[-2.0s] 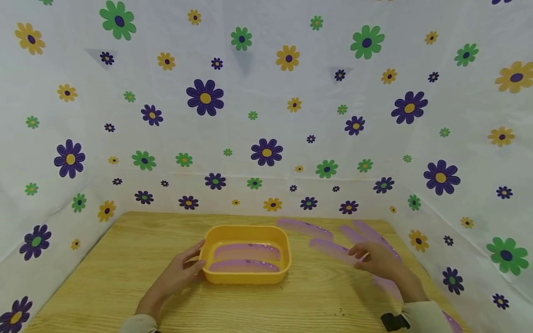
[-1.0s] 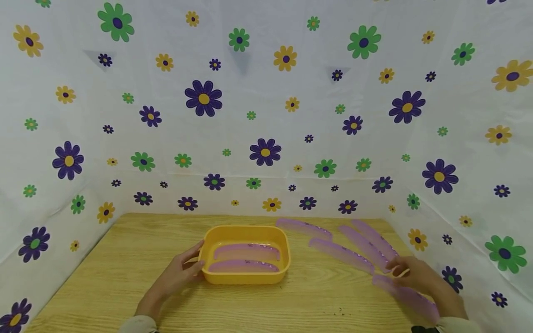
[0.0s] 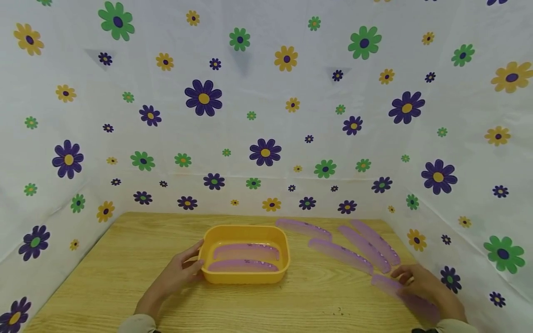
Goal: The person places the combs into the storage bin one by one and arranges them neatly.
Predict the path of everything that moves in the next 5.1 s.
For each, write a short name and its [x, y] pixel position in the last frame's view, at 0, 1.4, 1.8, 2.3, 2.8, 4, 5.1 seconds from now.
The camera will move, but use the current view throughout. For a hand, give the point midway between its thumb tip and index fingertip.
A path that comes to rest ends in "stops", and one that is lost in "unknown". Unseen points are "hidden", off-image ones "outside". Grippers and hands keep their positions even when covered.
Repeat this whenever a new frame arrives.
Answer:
translucent purple comb: [404, 294] [404, 293] [403, 291] [398, 290] [397, 286] [382, 271] [357, 257]
right hand: [392, 281] [395, 278] [390, 274] [384, 271] [384, 269] [371, 254] [349, 241]

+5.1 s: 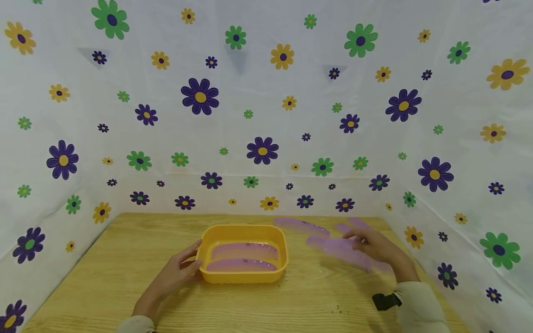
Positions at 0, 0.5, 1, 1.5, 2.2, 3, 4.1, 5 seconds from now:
translucent purple comb: [354, 255] [344, 248] [337, 245] [328, 242] [313, 238] [297, 238] [279, 241] [259, 242]
right hand: [347, 240] [334, 232] [324, 227] [316, 224] [303, 223] [288, 224] [272, 228] [255, 231]

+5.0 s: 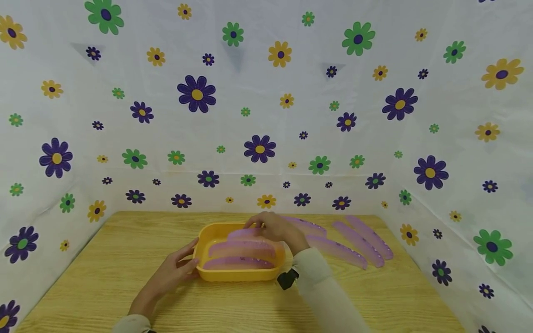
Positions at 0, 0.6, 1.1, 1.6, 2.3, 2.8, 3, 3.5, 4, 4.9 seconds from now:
translucent purple comb: [257, 240] [247, 245] [242, 246] [240, 249] [237, 255] [236, 258] stops
right hand: [253, 229] [244, 233] [239, 234] [237, 237] [235, 243] [233, 246] [233, 247] [232, 248] [232, 249] [236, 251]

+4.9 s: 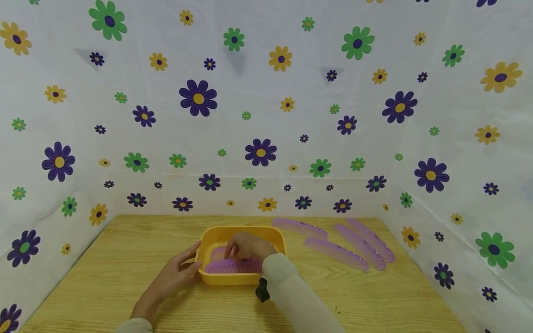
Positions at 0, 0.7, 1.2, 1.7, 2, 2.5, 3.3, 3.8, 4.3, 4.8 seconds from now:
right hand: [237, 254] [240, 250] [251, 241] [266, 238] [273, 237] [287, 235] [310, 239] [322, 240] [335, 243] [341, 248]

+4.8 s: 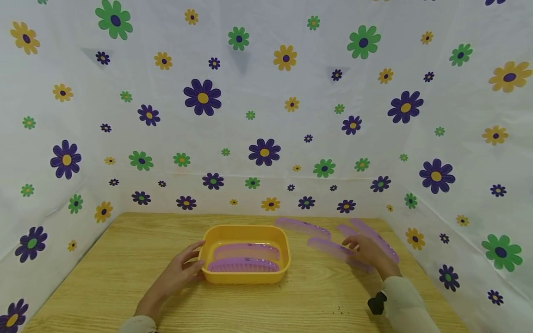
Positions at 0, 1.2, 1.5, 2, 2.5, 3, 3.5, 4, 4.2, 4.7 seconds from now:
translucent purple comb: [341, 252] [343, 252] [343, 251] [344, 249] [343, 247] [344, 245] [342, 244] [337, 241] stops
right hand: [344, 248] [347, 254] [349, 251] [349, 245] [346, 240] [346, 239] [343, 235] [341, 234] stops

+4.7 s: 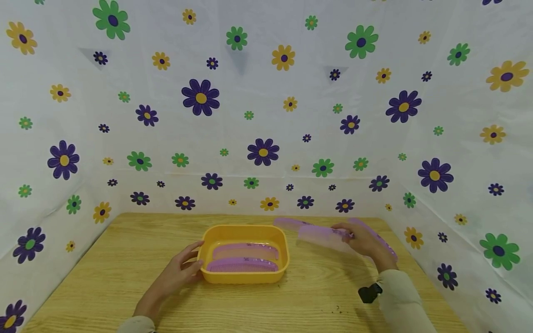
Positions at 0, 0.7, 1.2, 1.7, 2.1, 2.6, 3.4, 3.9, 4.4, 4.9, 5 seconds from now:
translucent purple comb: [331, 238] [326, 236] [322, 235] [319, 234] [317, 233] [316, 231] [312, 228] [302, 228] [292, 229] [284, 231] [282, 231]
right hand: [337, 232] [333, 230] [328, 229] [326, 229] [324, 229] [323, 226] [321, 223] [309, 222] [302, 223] [293, 226] [291, 226]

